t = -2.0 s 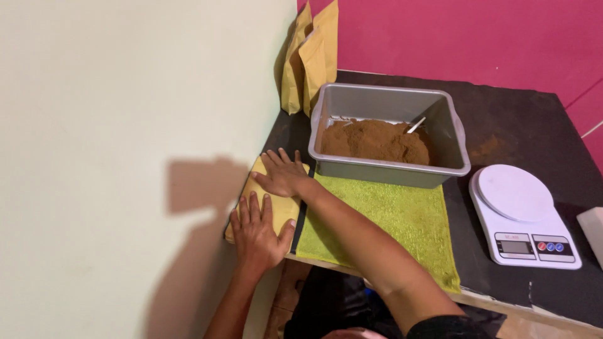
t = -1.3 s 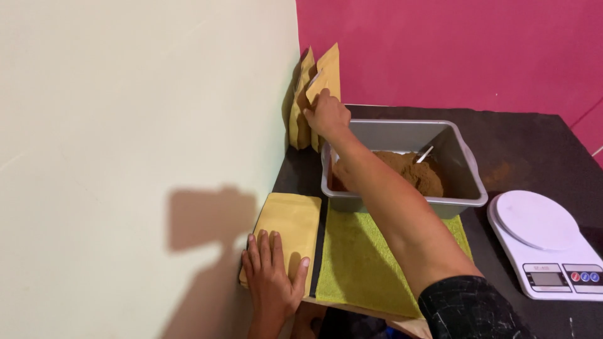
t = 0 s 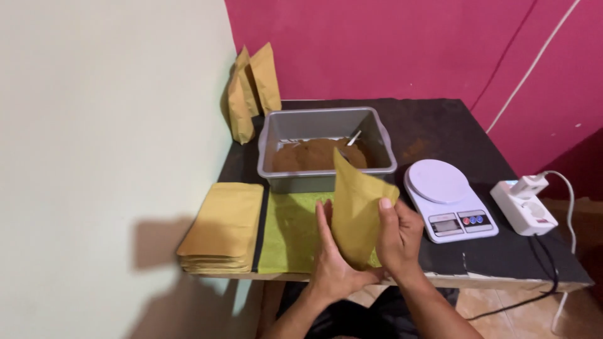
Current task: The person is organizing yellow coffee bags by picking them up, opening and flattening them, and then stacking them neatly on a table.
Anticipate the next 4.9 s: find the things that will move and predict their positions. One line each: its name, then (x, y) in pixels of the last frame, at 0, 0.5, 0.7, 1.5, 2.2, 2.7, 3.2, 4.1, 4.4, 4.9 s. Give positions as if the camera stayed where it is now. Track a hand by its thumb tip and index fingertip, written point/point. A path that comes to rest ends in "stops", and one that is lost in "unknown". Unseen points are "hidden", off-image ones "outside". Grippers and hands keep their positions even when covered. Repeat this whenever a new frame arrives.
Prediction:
yellow coffee pouch: (359, 212) (368, 221) (353, 217) (345, 221) (349, 223) (351, 225) (350, 227) (348, 222) (348, 224) (347, 230)
left hand: (386, 270)/(314, 204) (379, 269)/(341, 188) (364, 267)/(337, 186) (351, 275)/(330, 232) (345, 258)/(336, 239) (349, 262)/(339, 240) (347, 248)/(338, 236) (349, 222)/(345, 220) (344, 211)/(341, 208) (337, 263)/(333, 237)
right hand: (387, 201)/(378, 216) (402, 227)/(386, 239) (406, 191)/(383, 176) (349, 239)/(344, 220) (341, 258)/(342, 234) (349, 260)/(347, 224) (346, 249)/(344, 225) (352, 224)/(354, 215) (352, 217)/(356, 210) (346, 262)/(350, 245)

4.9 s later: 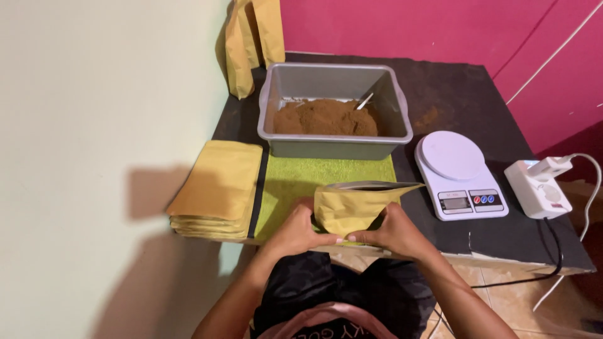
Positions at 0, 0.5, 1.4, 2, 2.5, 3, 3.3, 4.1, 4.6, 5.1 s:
yellow coffee pouch: (351, 207) (354, 199) (356, 206) (354, 198) (355, 196) stops
left hand: (339, 242)/(336, 214) (338, 233)/(331, 225) (357, 226)/(351, 202) (358, 212)/(348, 189) (360, 203)/(350, 193) (361, 198)/(354, 191) (363, 195)/(355, 180) (340, 233)/(332, 218) (341, 230)/(331, 224) (352, 229)/(341, 209)
right hand: (348, 241)/(353, 223) (343, 227)/(346, 201) (342, 228)/(346, 197) (355, 211)/(351, 192) (355, 204)/(355, 190) (359, 196)/(362, 183) (362, 194)/(368, 178) (346, 228)/(346, 205) (341, 225)/(344, 193) (349, 214)/(350, 187)

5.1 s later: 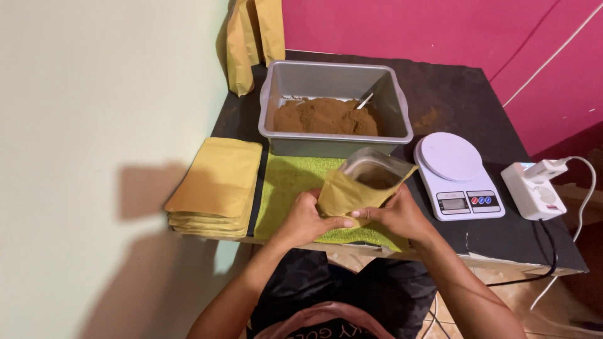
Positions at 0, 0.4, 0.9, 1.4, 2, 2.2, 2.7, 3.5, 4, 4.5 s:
yellow coffee pouch: (359, 192) (360, 196) (361, 193) (357, 191) (358, 192) (356, 195) (356, 194) (365, 192) (363, 180) (355, 195)
left hand: (353, 227)/(342, 208) (357, 220)/(346, 203) (365, 214)/(356, 197) (375, 200)/(364, 174) (370, 201)/(350, 197) (352, 220)/(328, 219) (335, 222)/(321, 222) (377, 207)/(364, 187) (387, 202)/(358, 162) (362, 240)/(343, 197)
right hand: (350, 212)/(352, 185) (349, 209)/(352, 177) (355, 201)/(362, 185) (365, 190)/(376, 176) (361, 203)/(370, 165) (359, 231)/(355, 210) (351, 223)/(351, 207) (372, 200)/(371, 175) (376, 192)/(367, 163) (353, 236)/(355, 181)

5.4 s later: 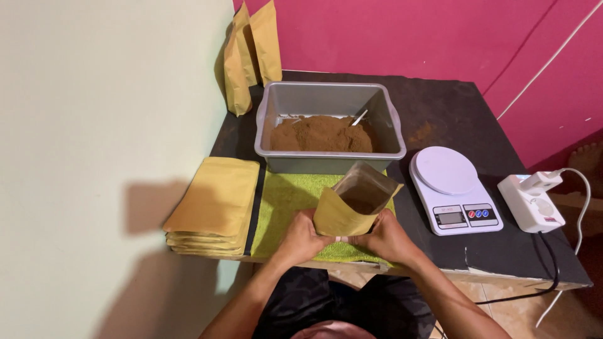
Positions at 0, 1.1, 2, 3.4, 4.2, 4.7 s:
yellow coffee pouch: (351, 209) (357, 199) (405, 113) (346, 87) (344, 87) (361, 78)
left hand: (338, 240)/(334, 225) (369, 222)/(354, 195) (413, 110)/(392, 125) (334, 127)/(322, 71) (335, 122)/(316, 72) (308, 111)/(316, 103)
right hand: (338, 240)/(337, 223) (365, 209)/(362, 177) (461, 151)/(475, 141) (356, 42)/(363, 42) (370, 46)/(381, 57) (388, 31)/(396, 40)

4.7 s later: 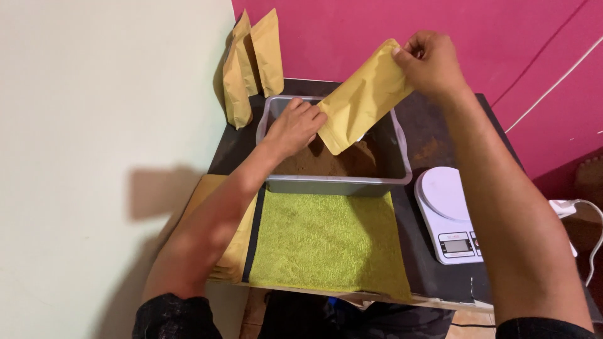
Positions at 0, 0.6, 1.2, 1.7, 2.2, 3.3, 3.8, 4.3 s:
yellow coffee pouch: (366, 97) (366, 104) (369, 89) (364, 86) (362, 79) (382, 97) (385, 176) (345, 254)
left hand: (310, 128)/(318, 121) (305, 116)/(311, 123) (372, 130)/(344, 73) (374, 122)/(354, 87) (363, 118)/(339, 87) (366, 134)/(364, 76) (348, 199)/(393, 145) (332, 285)/(348, 243)
right hand: (396, 49)/(404, 60) (406, 65)/(414, 75) (389, 47)/(396, 52) (382, 94)/(380, 87) (387, 88)/(395, 96) (415, 82)/(440, 75) (436, 181)/(429, 191) (365, 250)/(376, 216)

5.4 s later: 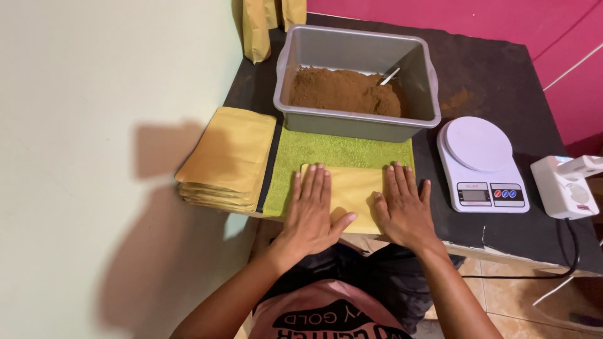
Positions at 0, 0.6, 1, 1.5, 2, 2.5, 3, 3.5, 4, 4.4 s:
yellow coffee pouch: (355, 199) (357, 198) (357, 199) (358, 200) (358, 200) (359, 203) (355, 210) (256, 156) (232, 158) (231, 154)
left hand: (358, 212)/(328, 175) (351, 227)/(322, 178) (328, 251)/(316, 202) (310, 219)/(315, 206) (320, 231)/(314, 193) (311, 228)/(317, 219) (308, 220)/(315, 211) (255, 135)/(229, 84) (276, 215)/(237, 162) (261, 202)/(238, 173)
right hand: (374, 196)/(387, 169) (372, 196)/(388, 169) (369, 192)/(387, 164) (308, 214)/(315, 172) (312, 212)/(321, 173) (309, 182)/(321, 166) (331, 191)/(328, 166) (285, 146)/(275, 153) (265, 153)/(271, 133) (249, 155)/(249, 146)

